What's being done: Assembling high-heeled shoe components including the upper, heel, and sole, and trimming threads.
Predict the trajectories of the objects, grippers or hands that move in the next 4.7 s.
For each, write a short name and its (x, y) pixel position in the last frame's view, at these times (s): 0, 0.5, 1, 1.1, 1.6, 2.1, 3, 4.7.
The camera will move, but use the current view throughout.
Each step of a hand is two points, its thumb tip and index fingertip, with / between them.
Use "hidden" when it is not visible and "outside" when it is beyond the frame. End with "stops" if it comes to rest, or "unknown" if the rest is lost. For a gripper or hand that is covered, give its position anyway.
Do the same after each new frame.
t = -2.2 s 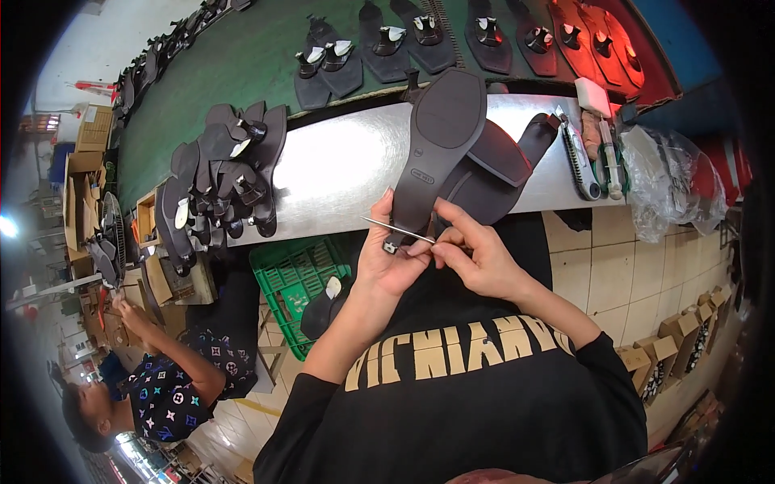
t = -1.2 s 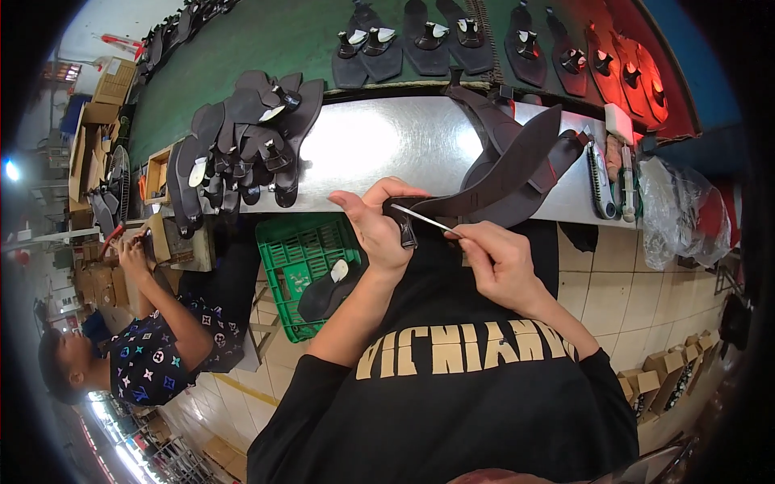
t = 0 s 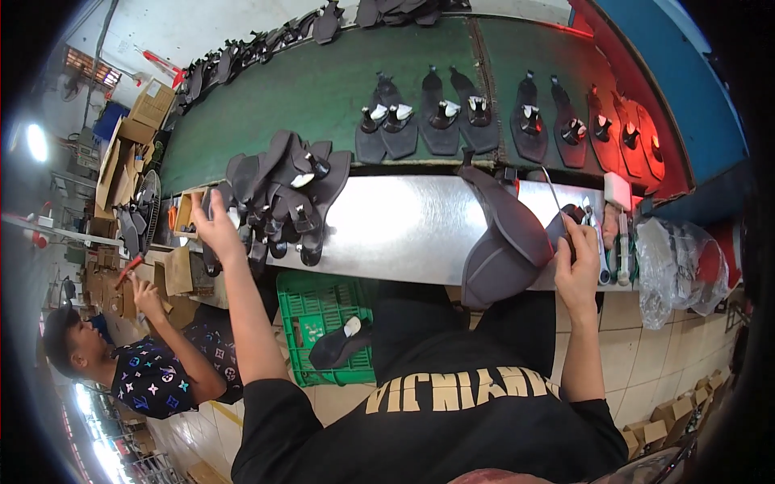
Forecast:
black high-heeled shoe sole: (216, 224) (248, 188) stops
thin knife with wooden handle: (562, 215) (554, 219) (564, 232) stops
black high-heeled shoe sole: (369, 131) (378, 116) (432, 179) (468, 261) (473, 291) (476, 297) (489, 307) (480, 310)
left hand: (212, 191)/(201, 188) (381, 118)/(367, 110) (410, 177)/(408, 158) (447, 257)/(452, 238) (436, 284)/(439, 256) (436, 292)/(439, 262) (436, 305)/(442, 280) (440, 299)/(453, 273)
right hand: (566, 240)/(568, 217) (561, 242)/(563, 217) (522, 262)/(531, 235) (507, 272)/(509, 226) (480, 322)/(499, 296) (478, 321)/(483, 283) (480, 323)/(476, 282) (462, 328)/(465, 311)

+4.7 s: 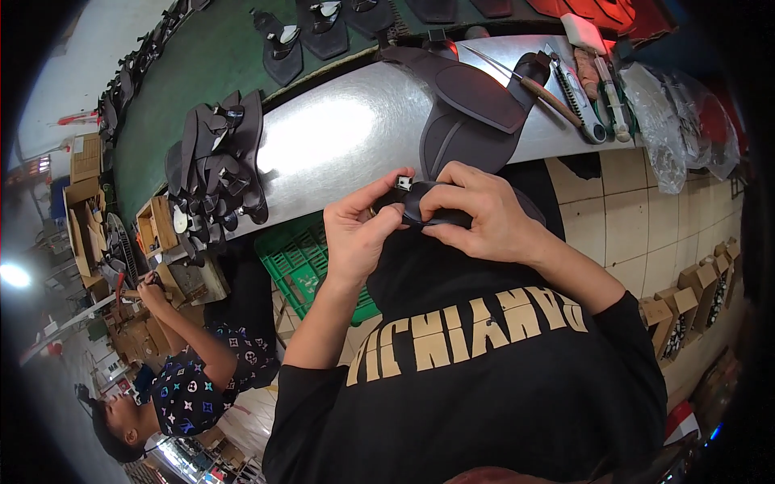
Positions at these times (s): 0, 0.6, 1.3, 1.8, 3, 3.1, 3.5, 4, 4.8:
thin knife with wooden handle: (527, 82) (527, 82) (527, 82) (520, 77) (427, 192) (429, 172) (425, 210) (417, 227) (409, 226)
black high-heeled shoe sole: (454, 206) (453, 211) (448, 203) (422, 137) (427, 103) (434, 97) (466, 149) (459, 163) (330, 102)
left hand: (398, 208)/(402, 172) (402, 215)/(413, 193) (411, 216)/(407, 207) (355, 202)/(363, 183) (367, 167)/(387, 167) (372, 165)/(394, 168) (315, 190)/(380, 189) (283, 208)/(369, 197) (334, 163)/(363, 173)
right hand: (437, 235)/(432, 214) (443, 215)/(438, 190) (441, 207)/(444, 198) (522, 87)/(519, 69) (438, 199)/(420, 172) (447, 186)/(423, 180) (435, 216)/(411, 198) (436, 229)/(427, 229) (421, 234)/(426, 232)

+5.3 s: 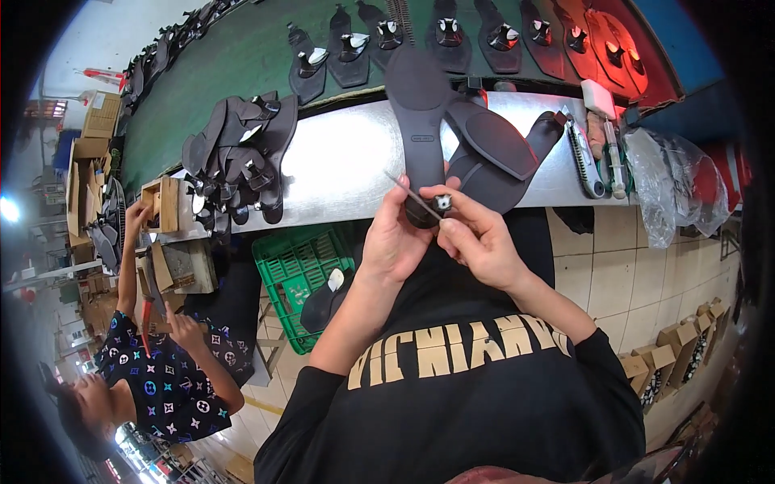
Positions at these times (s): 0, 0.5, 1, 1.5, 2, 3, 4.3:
thin knife with wooden handle: (436, 215) (452, 213) (518, 162) (549, 121) (545, 145) stops
black high-heeled shoe sole: (420, 127) (360, 132) (241, 112) (210, 141) stops
black high-heeled shoe sole: (306, 68) (306, 68) (306, 68) (306, 68) (277, 36) (449, 211) (457, 223)
left hand: (396, 176)/(432, 166) (434, 212)/(403, 153) (242, 174)/(251, 145) (254, 78)/(235, 71) (274, 35)/(263, 29) (401, 210)/(402, 180) (410, 223)/(408, 193)
right hand: (444, 223)/(425, 192) (458, 214)/(443, 178) (521, 164)/(504, 128) (554, 147)/(553, 117) (560, 151)/(558, 137) (470, 244)/(487, 185) (467, 245)/(459, 203)

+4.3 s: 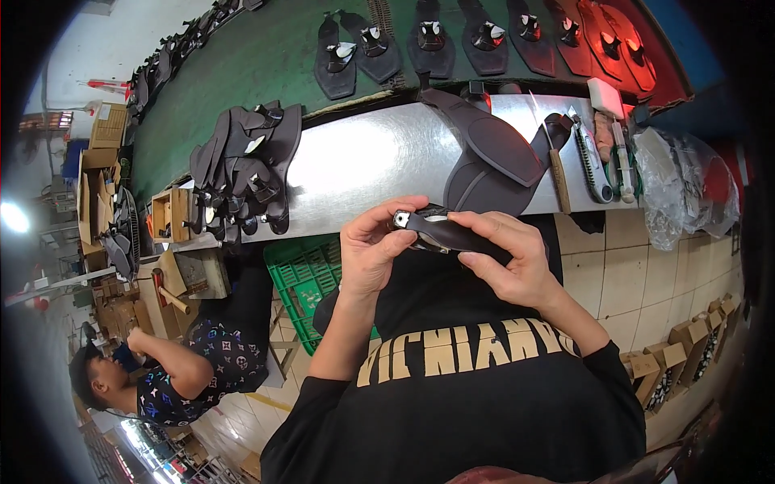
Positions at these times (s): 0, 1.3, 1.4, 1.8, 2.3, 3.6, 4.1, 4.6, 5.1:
thin knife with wooden handle: (553, 151) (553, 151) (553, 151) (553, 151) (553, 151) (553, 151) (553, 151) (553, 151) (467, 237)
black high-heeled shoe sole: (458, 236) (482, 251) (484, 253) (474, 258) (475, 252) (489, 252) (477, 256) (433, 164) (467, 155)
left hand: (411, 237)/(409, 207) (419, 248)/(434, 218) (424, 248)/(437, 220) (427, 249)/(438, 221) (436, 241)/(446, 214) (431, 225)/(445, 237) (439, 252)/(441, 246) (341, 217)/(346, 194) (401, 211)/(415, 211)
right hand: (467, 258)/(458, 218) (465, 266)/(458, 246) (466, 266)/(459, 252) (462, 278)/(456, 253) (463, 267)/(462, 247) (453, 258)/(468, 251) (457, 264)/(468, 254) (570, 138)/(575, 121) (483, 245)/(469, 208)

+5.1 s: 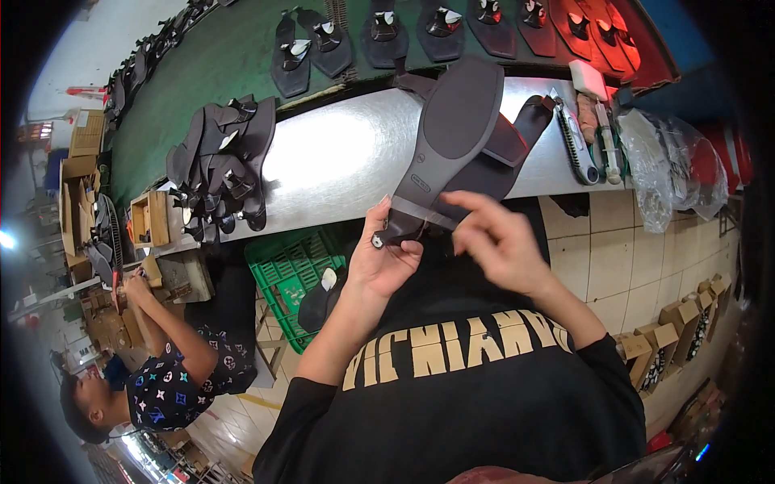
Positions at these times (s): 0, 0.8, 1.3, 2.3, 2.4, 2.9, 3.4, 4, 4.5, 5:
thin knife with wooden handle: (451, 224) (449, 225) (407, 278) (500, 168) (518, 138) (526, 125) (538, 132) stops
black high-heeled shoe sole: (448, 139) (472, 169) (375, 123) (142, 159) (149, 165) (159, 163) (159, 163) (159, 163) hidden hidden
black high-heeled shoe sole: (289, 60) (289, 60) (289, 60) (289, 60) (289, 60) (288, 49) (428, 162) (443, 216) (446, 219) (451, 224)
left hand: (380, 200)/(395, 199) (327, 212)/(392, 214) (327, 183)/(369, 211) (170, 164)/(180, 164) (162, 171)/(161, 178) (295, 59)/(278, 53) (389, 176)/(388, 153) (397, 218)/(393, 184) (397, 225)/(391, 191) (403, 234)/(394, 200)
right hand: (467, 231)/(452, 193) (449, 229)/(423, 219) (420, 281)/(416, 275) (504, 177)/(502, 182) (528, 153)/(521, 145) (542, 138)/(541, 124) (479, 175)/(476, 137) (459, 240)/(455, 191) (457, 244)/(451, 202) (460, 244)/(451, 203)

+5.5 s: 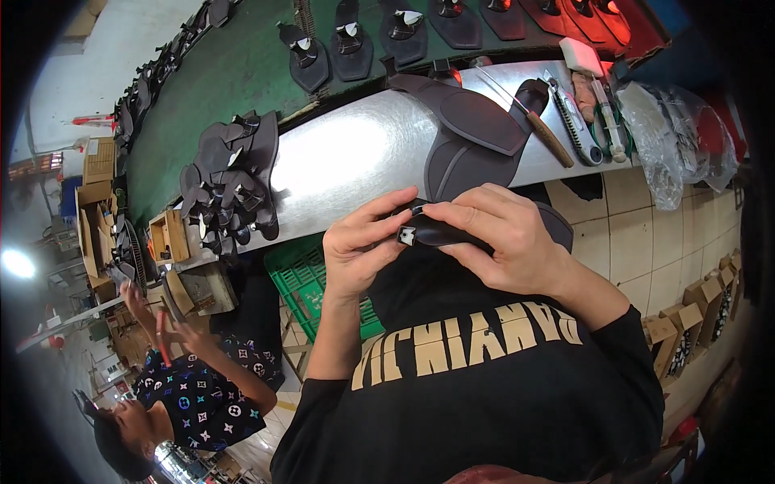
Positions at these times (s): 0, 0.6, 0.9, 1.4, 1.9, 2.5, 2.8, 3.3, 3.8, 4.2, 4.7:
thin knife with wooden handle: (532, 116) (532, 116) (532, 116) (532, 116) (532, 116) (532, 116) (532, 116) (528, 110) (435, 228) (444, 203) (441, 221)
black high-heeled shoe sole: (463, 230) (461, 224) (464, 224) (459, 228) (459, 231) (460, 241) (446, 248) (439, 154) (447, 145) (436, 162) (455, 169)
left hand: (402, 247)/(406, 213) (406, 229)/(417, 192) (410, 232)/(414, 197) (406, 228)/(410, 196) (404, 217)/(420, 205) (421, 227)/(428, 220) (410, 245)/(415, 233) (369, 207)/(378, 196) (392, 184)/(404, 190) (369, 189)/(395, 192) (313, 215)/(375, 211)
right hand: (454, 246)/(438, 210) (452, 236)/(441, 214) (450, 246)/(439, 231) (445, 250)/(444, 232) (449, 233)/(453, 218) (444, 237)/(452, 226) (442, 241)/(448, 240) (533, 125)/(530, 106) (442, 237)/(431, 193) (449, 214)/(428, 206) (446, 227)/(427, 222)

